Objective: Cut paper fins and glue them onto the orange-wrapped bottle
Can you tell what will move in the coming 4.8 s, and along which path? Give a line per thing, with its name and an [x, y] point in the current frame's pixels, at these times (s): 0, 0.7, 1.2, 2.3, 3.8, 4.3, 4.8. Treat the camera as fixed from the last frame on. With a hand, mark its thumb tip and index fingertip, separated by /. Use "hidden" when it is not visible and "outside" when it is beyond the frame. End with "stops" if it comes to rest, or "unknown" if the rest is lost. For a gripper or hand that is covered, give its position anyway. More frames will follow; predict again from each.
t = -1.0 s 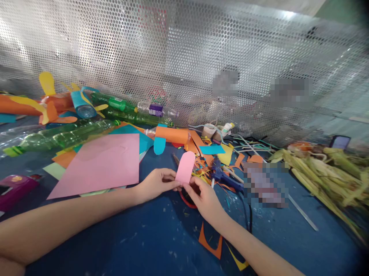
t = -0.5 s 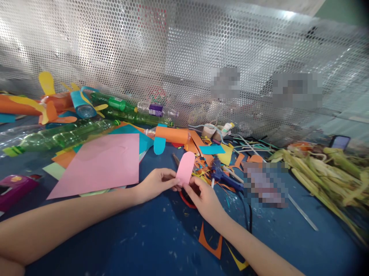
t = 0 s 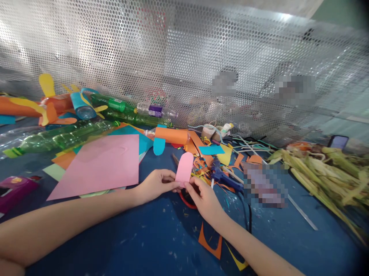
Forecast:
pink rounded paper fin cutout: [184, 169] [185, 171] [184, 167] [177, 174] [183, 168] stops
left hand: [182, 185]/[182, 185] [181, 188]/[182, 186] [182, 185]/[181, 184] [178, 174]/[178, 173] [181, 181]/[184, 181] [181, 185]/[185, 181] [181, 185]/[184, 184]
right hand: [186, 183]/[184, 188] [182, 188]/[183, 189] [186, 184]/[184, 187] [187, 183]/[189, 179] [188, 182]/[191, 182] [188, 182]/[190, 178] [187, 183]/[187, 181]

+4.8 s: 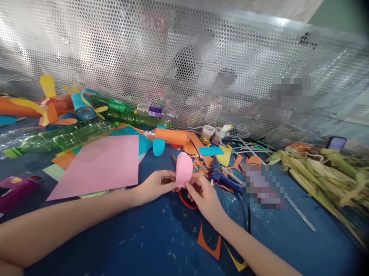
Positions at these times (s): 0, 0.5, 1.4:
pink rounded paper fin cutout: [184, 169] [183, 170] [184, 179]

